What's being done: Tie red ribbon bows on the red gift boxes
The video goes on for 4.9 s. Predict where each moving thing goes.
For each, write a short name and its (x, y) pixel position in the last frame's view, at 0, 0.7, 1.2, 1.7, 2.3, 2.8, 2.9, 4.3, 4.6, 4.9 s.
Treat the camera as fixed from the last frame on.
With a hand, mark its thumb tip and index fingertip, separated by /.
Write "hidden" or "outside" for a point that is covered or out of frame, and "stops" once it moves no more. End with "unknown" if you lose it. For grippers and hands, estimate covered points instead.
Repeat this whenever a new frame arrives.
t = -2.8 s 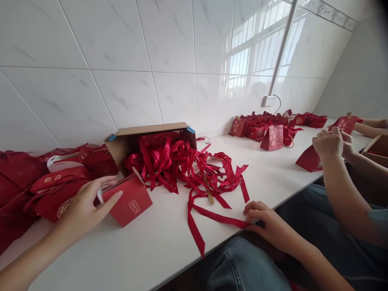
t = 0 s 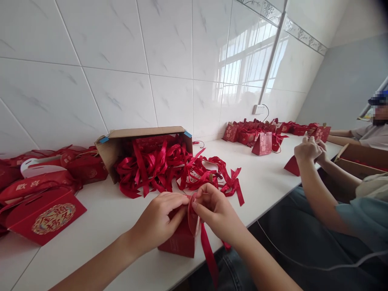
red gift box with white-lined flaps: (182, 230) (160, 235) (166, 231) (168, 234) (171, 232) (170, 237) (169, 238) (169, 231) (175, 235) (175, 235)
red satin ribbon: (195, 202) (175, 192) (202, 191) (177, 214) (173, 202) (169, 203) (169, 202) (184, 200) stops
left hand: (185, 207)/(193, 210) (169, 190)/(178, 185) (163, 205)/(161, 205) (166, 200)/(166, 197) (166, 206)/(172, 196) (164, 196)/(161, 211) (163, 197)/(160, 212) (155, 214)/(154, 217) (149, 221)/(148, 223) (139, 229)/(127, 237)
right hand: (191, 204)/(198, 201) (179, 194)/(175, 197) (210, 144)/(208, 158) (176, 197)/(177, 210) (175, 199)/(174, 211) (172, 200)/(170, 209) (171, 200)/(170, 209) (213, 206)/(228, 215) (225, 188)/(237, 206) (222, 189)/(226, 193)

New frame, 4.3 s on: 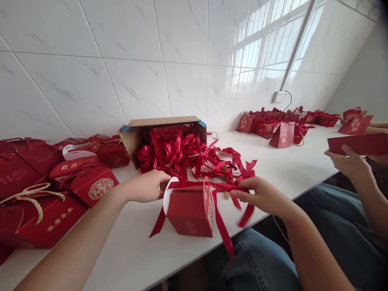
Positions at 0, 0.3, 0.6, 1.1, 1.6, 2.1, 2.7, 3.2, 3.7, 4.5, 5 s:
red gift box with white-lined flaps: (190, 210) (197, 215) stops
red satin ribbon: (200, 185) (202, 187) (199, 187) (199, 186) (212, 187) (216, 187) (223, 178) (222, 173) (223, 173) (199, 127) (200, 134)
left hand: (174, 196)/(173, 199) (168, 202)/(167, 204) (160, 208)/(150, 213) (172, 183)/(183, 171) (165, 155)/(173, 157) (174, 166)/(177, 170) (173, 130)/(184, 133) (180, 123)/(192, 124) (181, 117)/(193, 119) (198, 126)/(201, 115) (202, 137)/(194, 113)
right hand: (230, 192)/(245, 202) (243, 176)/(255, 194) (240, 176)/(243, 181) (224, 187)/(220, 173) (249, 163)/(247, 161) (267, 148)/(266, 152) (240, 122)/(237, 126) (223, 135)/(218, 131) (224, 126)/(219, 125) (207, 128)/(197, 132) (202, 119)/(200, 141)

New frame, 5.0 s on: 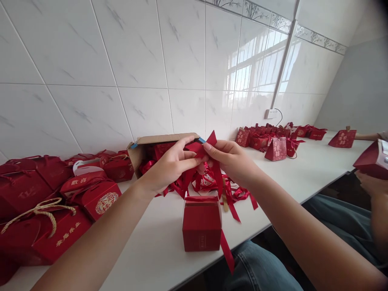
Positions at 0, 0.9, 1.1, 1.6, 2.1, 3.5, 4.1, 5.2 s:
red satin ribbon: (202, 154) (203, 171) (204, 194) (204, 205) (203, 209) (207, 209) stops
left hand: (204, 156)/(197, 135) (185, 166)/(181, 151) (167, 184)/(166, 174) (154, 209)/(160, 200) (149, 213)/(153, 204) (201, 212)/(181, 218) (182, 219)/(180, 225) (200, 208)/(208, 209)
right hand: (204, 144)/(202, 160) (222, 155)/(220, 169) (240, 184)/(251, 200) (257, 210)/(263, 222) (265, 209)/(270, 222) (219, 205)/(236, 214) (232, 209)/(240, 209) (208, 216)/(215, 216)

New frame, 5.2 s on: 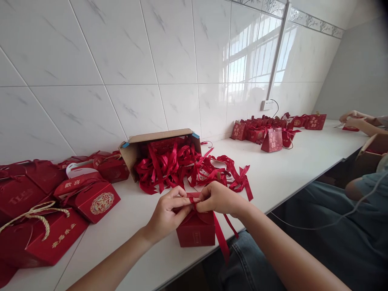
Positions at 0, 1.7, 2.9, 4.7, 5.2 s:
red gift box with white-lined flaps: (196, 224) (246, 193) (273, 154) stops
red satin ribbon: (195, 201) (251, 171) (274, 144) stops
red gift box with gold rope handles: (47, 237) hidden (195, 210) (191, 211) (189, 219)
red satin ribbon: hidden hidden hidden (264, 197) (229, 226)
right hand: (199, 210)/(206, 210) (252, 200)/(259, 177) (215, 178)/(211, 167) (245, 197)/(246, 208) (220, 214)/(224, 230)

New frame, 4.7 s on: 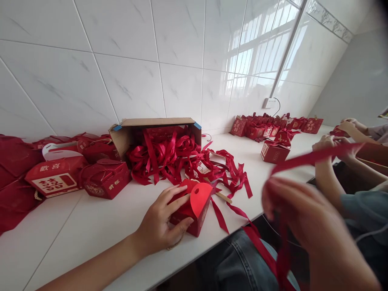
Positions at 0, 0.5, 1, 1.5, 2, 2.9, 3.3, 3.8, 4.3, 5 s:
red gift box with gold rope handles: (192, 208) (191, 217) (192, 224) (192, 223) (192, 223) (192, 223) (193, 223) (191, 225) (185, 217) (187, 218)
red satin ribbon: (280, 198) (244, 230) (244, 220) (232, 208) (241, 218) (239, 212) (239, 206) (228, 213) (226, 226) (215, 208)
left hand: (187, 217)/(192, 196) (182, 215)/(197, 204) (182, 222)/(198, 212) (182, 222)/(196, 219) (181, 222)/(197, 217) (181, 222)/(195, 218) (182, 221)/(196, 218) (186, 210)/(197, 194) (189, 184)/(194, 186) (179, 151)/(182, 150)
right hand: (257, 196)/(256, 208) (234, 216)/(235, 233) (251, 214)/(241, 241) (235, 203)/(224, 225) (248, 217)/(250, 248) (243, 210)/(253, 239) (244, 208)/(249, 233) (234, 225)/(247, 242) (236, 217)/(232, 210) (203, 172)/(193, 169)

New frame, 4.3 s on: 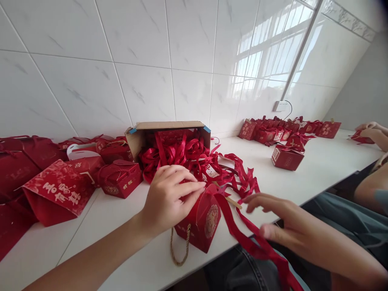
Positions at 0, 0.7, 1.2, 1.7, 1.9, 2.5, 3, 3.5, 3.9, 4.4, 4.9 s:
red gift box with gold rope handles: (199, 220) (200, 221) (204, 219) (199, 222) (196, 223) (196, 224) (198, 224) (197, 226) (195, 228) stops
red satin ribbon: (239, 232) (230, 213) (251, 168) (208, 207) (203, 210) (206, 214) (203, 205) (201, 205) (197, 205) (194, 196) (192, 198)
left hand: (201, 187)/(206, 189) (193, 154)/(197, 153) (191, 205)/(191, 193) (179, 189)/(182, 179) (178, 188)/(182, 177) (179, 190)/(184, 177) (183, 193)/(186, 178) (182, 191)/(186, 189) (182, 196)/(181, 201) (183, 193)/(189, 189) (173, 198)/(171, 202)
right hand: (250, 223)/(245, 215) (216, 176)/(205, 172) (270, 118)/(262, 130) (202, 180)/(203, 187) (199, 194)/(199, 200) (197, 198)/(197, 203) (197, 194)/(194, 199) (196, 196)/(192, 203) (194, 196)/(192, 201) (197, 197)/(196, 201) (199, 192)/(197, 196)

